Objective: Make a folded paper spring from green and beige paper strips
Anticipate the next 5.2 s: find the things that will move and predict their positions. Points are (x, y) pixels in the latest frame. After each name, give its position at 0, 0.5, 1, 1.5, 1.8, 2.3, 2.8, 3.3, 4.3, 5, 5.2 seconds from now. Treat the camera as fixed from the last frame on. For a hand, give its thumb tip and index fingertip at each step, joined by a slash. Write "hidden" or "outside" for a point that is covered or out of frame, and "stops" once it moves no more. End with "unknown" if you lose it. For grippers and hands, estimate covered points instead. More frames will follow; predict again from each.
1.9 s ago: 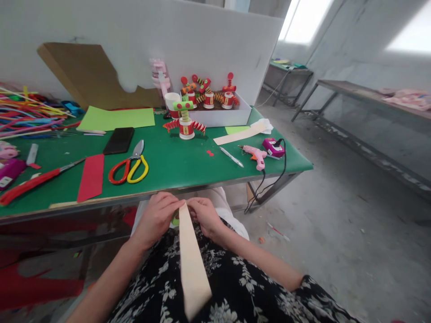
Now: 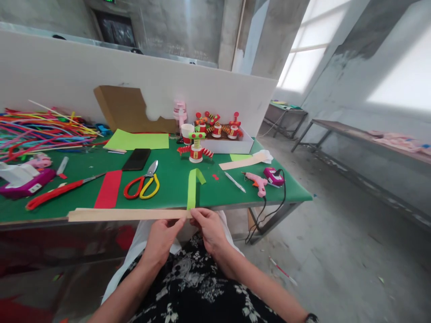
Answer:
beige paper strip: (129, 214) (126, 216) (139, 207) (140, 207) (142, 212) (132, 218) (121, 221) (113, 221) (113, 224) (119, 222) (126, 219)
green paper strip: (192, 186) (196, 188) (198, 192) (203, 194) (201, 206) (201, 207) (196, 216) (193, 219) (190, 223) (194, 206) (183, 196)
left hand: (192, 214)/(189, 214) (192, 217)/(190, 216) (194, 220)/(189, 226) (195, 223)/(189, 229) (190, 232)/(183, 241) (178, 247)/(175, 248) (169, 254)/(168, 254) (161, 255)/(162, 256) (161, 261)/(156, 260) (166, 246)/(164, 247) (170, 234)/(166, 239)
right hand: (189, 209)/(189, 212) (189, 213)/(189, 217) (186, 216)/(187, 223) (185, 218)/(187, 225) (193, 204)/(195, 209) (205, 191)/(209, 197) (220, 182)/(223, 188) (224, 182)/(225, 186) (222, 189)/(223, 190) (230, 173)/(231, 174) (221, 190)/(220, 195)

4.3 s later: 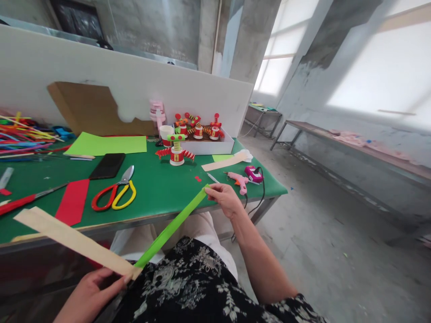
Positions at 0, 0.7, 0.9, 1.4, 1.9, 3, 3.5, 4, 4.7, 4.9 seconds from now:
beige paper strip: (77, 241) (86, 237) (94, 234) (103, 232) (95, 240) (113, 232) (114, 233) (107, 236) (52, 239) (17, 249)
green paper strip: (171, 228) (175, 210) (163, 201) (164, 203) (166, 204) (171, 206) (173, 210) (173, 218) (132, 268) (124, 275)
left hand: (139, 273)/(134, 273) (145, 257)/(143, 258) (150, 242)/(146, 248) (158, 239)/(155, 245) (158, 238)/(157, 246) (164, 240)/(160, 246) (164, 242)/(159, 246) (158, 241)/(154, 244) (137, 233)/(136, 235) (146, 231)/(148, 234)
right hand: (203, 189)/(205, 191) (210, 173)/(212, 174) (203, 191)/(202, 196) (158, 231)/(160, 241) (158, 235)/(161, 242) (158, 239)/(160, 240) (164, 238)/(160, 244) (165, 249)/(158, 249) (175, 241)/(163, 241) (171, 222)/(163, 221)

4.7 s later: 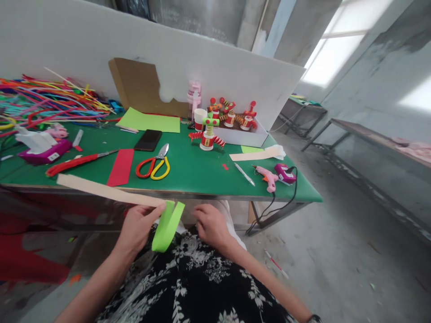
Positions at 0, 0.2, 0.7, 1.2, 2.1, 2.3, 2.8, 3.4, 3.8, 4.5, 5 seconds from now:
beige paper strip: (111, 193) (90, 195) (153, 172) (170, 171) (194, 177) (195, 174) (192, 191) (216, 261) (214, 235) (224, 236) (204, 172)
green paper strip: (164, 233) (158, 238) (145, 261) (187, 220) (185, 215) (185, 216) (188, 216) (190, 207) (191, 202) (184, 213) (183, 200)
left hand: (171, 206)/(168, 207) (179, 206)/(178, 209) (191, 212)/(192, 213) (187, 219)/(186, 225) (194, 206)/(191, 211) (194, 208)/(188, 213) (191, 208)/(191, 213) (189, 213)/(197, 211) (184, 200)/(195, 193) (189, 201)/(185, 203) (175, 187)/(169, 186)
right hand: (199, 221)/(189, 218) (199, 203)/(192, 201) (191, 209)/(190, 213) (190, 216)/(187, 218) (191, 209)/(189, 212) (191, 211)/(189, 214) (193, 208)/(192, 214) (196, 207)/(195, 215) (200, 198)/(198, 198) (201, 203)/(195, 203) (210, 196)/(208, 195)

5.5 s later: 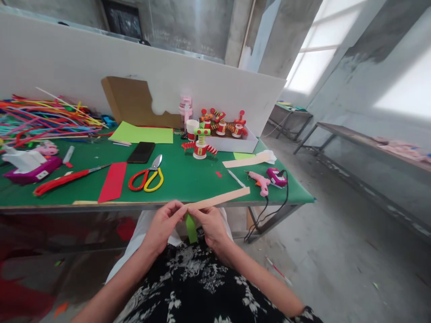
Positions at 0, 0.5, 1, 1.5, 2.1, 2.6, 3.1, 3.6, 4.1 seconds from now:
beige paper strip: (219, 199) (220, 195) (220, 199) (224, 201) (223, 196) (207, 180) (209, 187) (211, 187) (216, 189)
green paper strip: (191, 229) (192, 217) (188, 226) (183, 222) (176, 224) (173, 227) (175, 227) (169, 226) (168, 227)
left hand: (192, 208)/(187, 213) (181, 207)/(184, 204) (187, 208)/(188, 208) (189, 207)/(181, 207) (190, 211)/(182, 204) (188, 206)/(181, 208) (189, 210)/(183, 211) (191, 210)/(185, 212) (191, 210)/(185, 213)
right hand: (187, 208)/(187, 207) (193, 199)/(194, 201) (191, 203)/(190, 203) (189, 208)/(189, 209) (185, 210)/(184, 214) (183, 211)/(184, 215) (186, 211)/(185, 213) (188, 209)/(188, 214) (191, 207)/(191, 212)

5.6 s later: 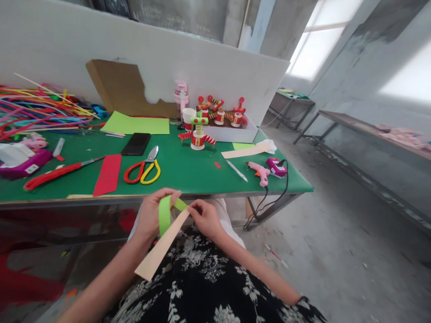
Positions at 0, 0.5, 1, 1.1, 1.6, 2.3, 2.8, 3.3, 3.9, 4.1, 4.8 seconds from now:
beige paper strip: (164, 244) (158, 197) (138, 214) (137, 216) (142, 201) (157, 189) (160, 183) (168, 184) (164, 184) (164, 184) (189, 171)
green paper strip: (164, 212) (187, 175) (182, 182) (184, 183) (185, 182) (195, 184) (200, 186) (205, 193) (209, 213) (210, 216) (184, 221)
left hand: (184, 195)/(177, 193) (188, 211)/(184, 205) (186, 201)/(183, 207) (186, 201)/(182, 207) (187, 203)/(185, 206) (188, 205)/(185, 208) (187, 205)/(184, 209) (189, 207)/(186, 210) (191, 206)/(187, 212) (191, 205)/(188, 212) (188, 205)/(189, 202)
right hand: (188, 207)/(188, 212) (196, 196)/(196, 200) (186, 202)/(186, 205) (186, 202)/(186, 205) (184, 204)/(185, 205) (184, 206)/(186, 206) (191, 200)/(192, 200) (187, 205)/(189, 206) (187, 203)/(188, 208) (186, 203)/(186, 208) (192, 197)/(193, 198)

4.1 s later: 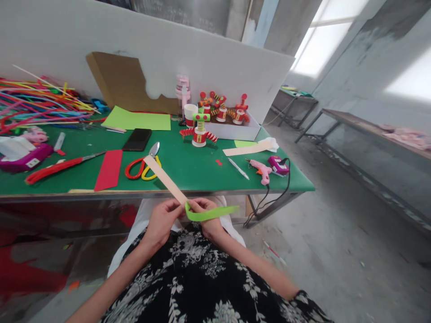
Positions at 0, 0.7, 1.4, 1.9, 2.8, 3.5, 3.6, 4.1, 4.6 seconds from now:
beige paper strip: (166, 180) (191, 167) (193, 171) (195, 171) (194, 174) (210, 185) (214, 184) (212, 185) (216, 192)
green paper strip: (211, 214) (185, 218) (165, 222) (145, 221) (160, 191) (174, 184) (176, 184) (175, 184) (179, 185)
left hand: (193, 202)/(189, 209) (190, 202)/(190, 199) (186, 199)/(183, 204) (186, 202)/(184, 207) stops
right hand: (188, 199)/(188, 205) (193, 194)/(195, 195) (186, 200)/(187, 202) stops

